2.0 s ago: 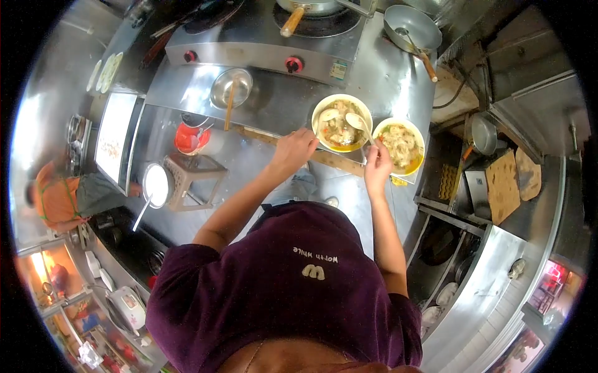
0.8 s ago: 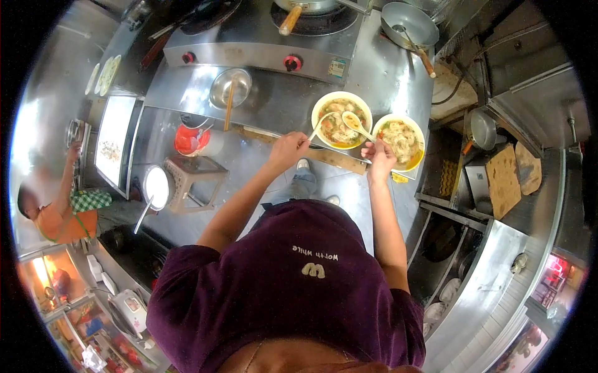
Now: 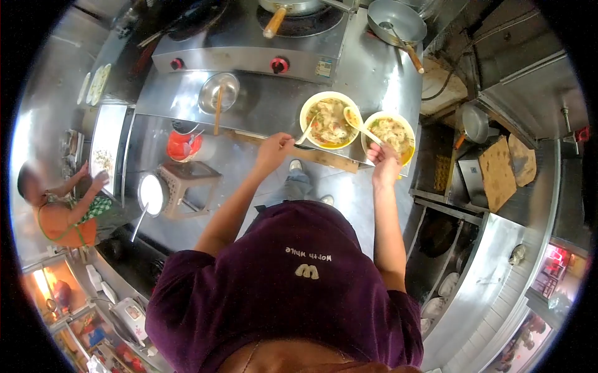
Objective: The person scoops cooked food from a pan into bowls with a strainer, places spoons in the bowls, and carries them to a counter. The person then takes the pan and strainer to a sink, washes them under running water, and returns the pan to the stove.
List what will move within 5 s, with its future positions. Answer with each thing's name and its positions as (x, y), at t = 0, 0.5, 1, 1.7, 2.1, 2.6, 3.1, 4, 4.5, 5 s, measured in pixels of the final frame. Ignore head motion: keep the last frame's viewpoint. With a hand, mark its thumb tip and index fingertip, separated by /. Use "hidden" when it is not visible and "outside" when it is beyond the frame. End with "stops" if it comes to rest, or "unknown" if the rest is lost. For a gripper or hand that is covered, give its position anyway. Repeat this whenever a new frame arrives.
yellow bowl of wonton soup: (330, 120) (330, 120) (330, 120) (330, 120) (330, 120) (331, 121) (331, 123) (349, 123) (378, 133) (383, 132)
yellow bowl of wonton soup: (389, 139) (389, 139) (389, 139) (389, 139) (389, 139) (389, 140) (389, 148) (375, 208) (373, 215) (387, 200)
white soup spoon: (306, 131) (306, 134) (306, 134) (306, 134) (306, 134) (308, 134) (307, 134) (314, 119) (335, 114) (325, 125)
white soup spoon: (360, 125) (412, 143) (398, 160) (395, 150) (395, 158) (394, 162) (393, 172) (368, 233) (362, 240) (382, 225)
left hand: (291, 142)/(289, 139) (287, 142)/(283, 141) (281, 145)/(279, 142) (281, 144)/(279, 144) (284, 141)/(287, 143) (310, 134)/(315, 119) (307, 126)/(313, 114) (319, 112)/(330, 109) (340, 108)/(353, 108) (326, 117)/(339, 111)
right hand: (385, 144)/(381, 142) (415, 160)/(417, 153) (408, 169)/(404, 166) (394, 172)/(396, 164) (401, 184)/(402, 177) (381, 163)/(389, 160) (381, 169)/(388, 165) (348, 217)/(360, 219) (337, 207)/(350, 212) (339, 198)/(355, 201)

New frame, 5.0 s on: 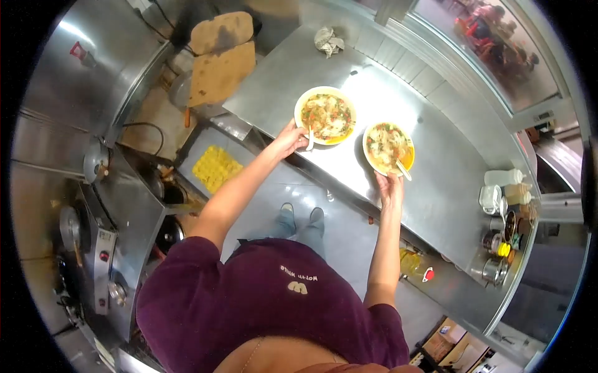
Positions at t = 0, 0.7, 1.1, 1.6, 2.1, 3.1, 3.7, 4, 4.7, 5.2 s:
yellow bowl of wonton soup: (326, 116) (322, 108) (338, 116) stops
white soup spoon: (310, 139) (322, 138) (323, 142) (249, 180) hidden hidden hidden hidden hidden hidden
metal pan with wooden handle: (70, 228) (70, 228) (70, 228) (70, 228) (70, 228) (36, 268) hidden hidden hidden outside
wire strainer with metal handle: (177, 26) (177, 26) (177, 26) (177, 26) (177, 26) (50, 246) (50, 254) (70, 297) outside outside
left hand: (306, 131)/(306, 117) (310, 130)/(306, 124) (237, 220)/(242, 215) (194, 307)/(196, 305) (143, 272)/(147, 269) (60, 265)/(63, 266) (62, 280)/(64, 277) (85, 307)/(86, 304) outside outside
right hand: (389, 172)/(395, 162) (371, 179)/(368, 173) (320, 157)/(326, 145) (246, 177)/(253, 165) (120, 200)/(118, 193) (55, 235)/(56, 232) (50, 232)/(45, 233) (61, 250)/(55, 258) outside outside

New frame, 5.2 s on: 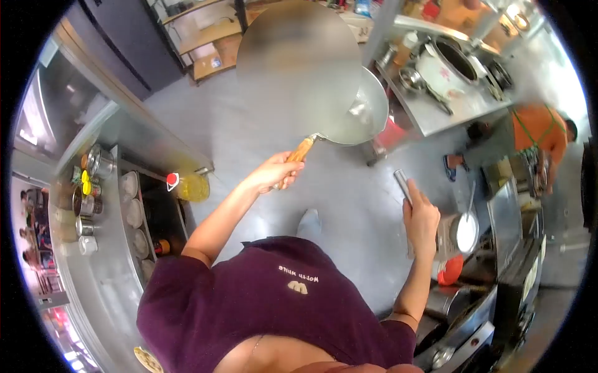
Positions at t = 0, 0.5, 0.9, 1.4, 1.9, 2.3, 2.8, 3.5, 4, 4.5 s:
metal pan with wooden handle: (348, 105) outside outside outside outside (466, 9) (483, 18) (489, 19) (486, 22) (486, 25)
wire strainer with metal handle: (357, 112) (302, 13) outside outside (443, 4) (465, 16) (491, 27) (498, 32) (494, 32) (490, 29)
left hand: (303, 166)/(305, 163) (292, 36)/(289, 38) outside outside (429, 2)/(428, 2) (459, 14)/(458, 14) (477, 21)/(477, 21) (484, 21)/(484, 20) (481, 23)/(479, 22) (481, 25)/(480, 24)
right hand: (408, 201)/(411, 180) (350, 40)/(347, 29) (356, 10)/(356, 1) (392, 5)/(393, 4) (442, 14)/(445, 12) (468, 24)/(470, 23) (488, 30)/(488, 32) (498, 36)/(497, 36) (495, 36)/(494, 36) (492, 33)/(491, 33)

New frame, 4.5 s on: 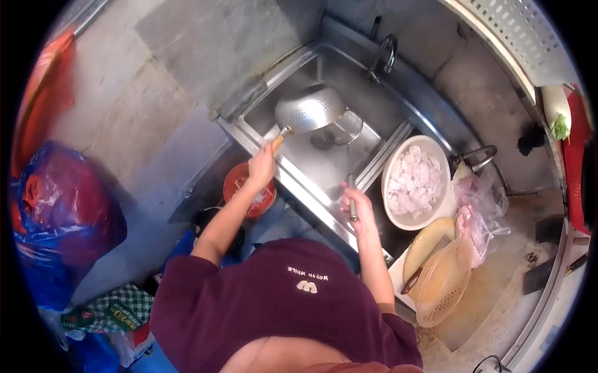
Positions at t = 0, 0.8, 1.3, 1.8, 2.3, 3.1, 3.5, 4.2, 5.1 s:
metal pan with wooden handle: (310, 108) (338, 107) (342, 115) (351, 122) (347, 114) (344, 106) (350, 113) (349, 103) (349, 118)
wire strainer with metal handle: (343, 127) (340, 103) (343, 111) (353, 117) (347, 112) (351, 118) (349, 112) (328, 106) (348, 112)
left hand: (271, 157)/(269, 144) (315, 155)/(317, 152) (314, 158)/(316, 157) (322, 163)/(324, 162) (331, 156)/(330, 156) (328, 149)/(328, 149) (331, 154)/(331, 154) (327, 154)/(329, 152) (322, 165)/(325, 161)
right hand: (348, 191)/(344, 185) (387, 81)/(377, 91) (381, 79)/(384, 74) (366, 99)/(363, 100) (341, 152)/(353, 155) (362, 164)/(370, 151) (362, 159)/(366, 144) (357, 152)/(362, 144) (377, 86)/(371, 88)

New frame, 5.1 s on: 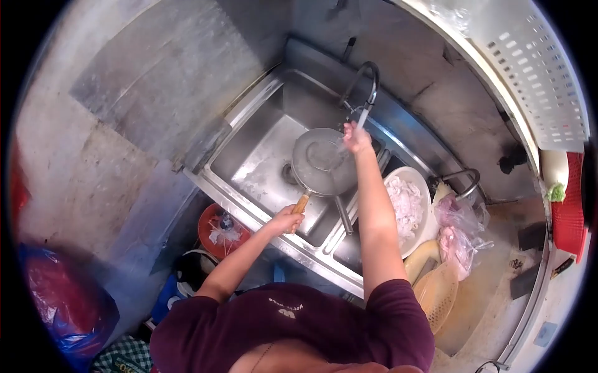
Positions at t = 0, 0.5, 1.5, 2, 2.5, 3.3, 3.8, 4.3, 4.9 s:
metal pan with wooden handle: (326, 162) (323, 159) (273, 148) (260, 184) (261, 175) (291, 197) (203, 305) outside outside
wire strainer with metal handle: (324, 156) (321, 151) (285, 132) (273, 171) (281, 161) (327, 199) (315, 202) outside outside
left hand: (302, 217)/(305, 211) (302, 214)/(302, 210) (281, 206)/(280, 201) (283, 218)/(281, 223) (267, 231)/(263, 228) (269, 255)/(261, 245) (249, 342)/(240, 330) outside outside
right hand: (354, 120)/(347, 123) (347, 116)/(357, 110) (339, 185)/(342, 178) (343, 215)/(347, 207) (352, 221)/(354, 219) (359, 222)/(360, 211) (357, 236)/(361, 221) outside outside

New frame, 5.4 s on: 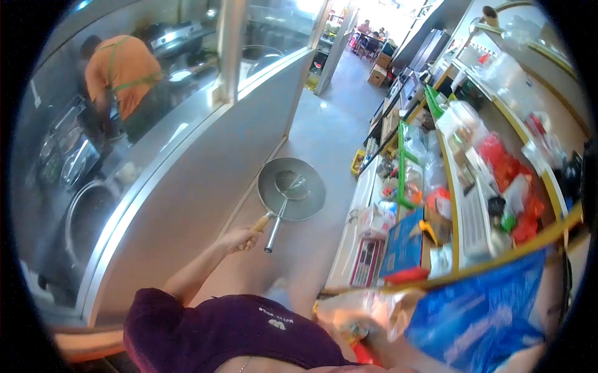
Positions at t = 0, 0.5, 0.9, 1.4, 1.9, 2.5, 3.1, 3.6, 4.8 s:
metal pan with wooden handle: (292, 189) (340, 60) (346, 33) (329, 24) (281, 16) (224, 10) (186, 17) (183, 22) (233, 2)
wire strainer with metal handle: (292, 185) (340, 59) (346, 32) (328, 24) (281, 16) (224, 10) (185, 17) (183, 22) (233, 2)
left hand: (260, 235)/(260, 235) (326, 107)/(325, 109) (338, 63)/(337, 64) (326, 42)/(325, 43) (284, 25)/(283, 26) (233, 10)/(233, 11) (195, 17)/(195, 17) (190, 22)/(190, 23) (266, 17)/(267, 20)
right hand: (321, 318)/(321, 320) (347, 156)/(348, 158) (360, 129)/(361, 132) (331, 73)/(331, 75) (317, 58)/(317, 59) (269, 31)/(270, 32) (256, 41)/(256, 42) (248, 30)/(248, 32) (274, 19)/(274, 21)

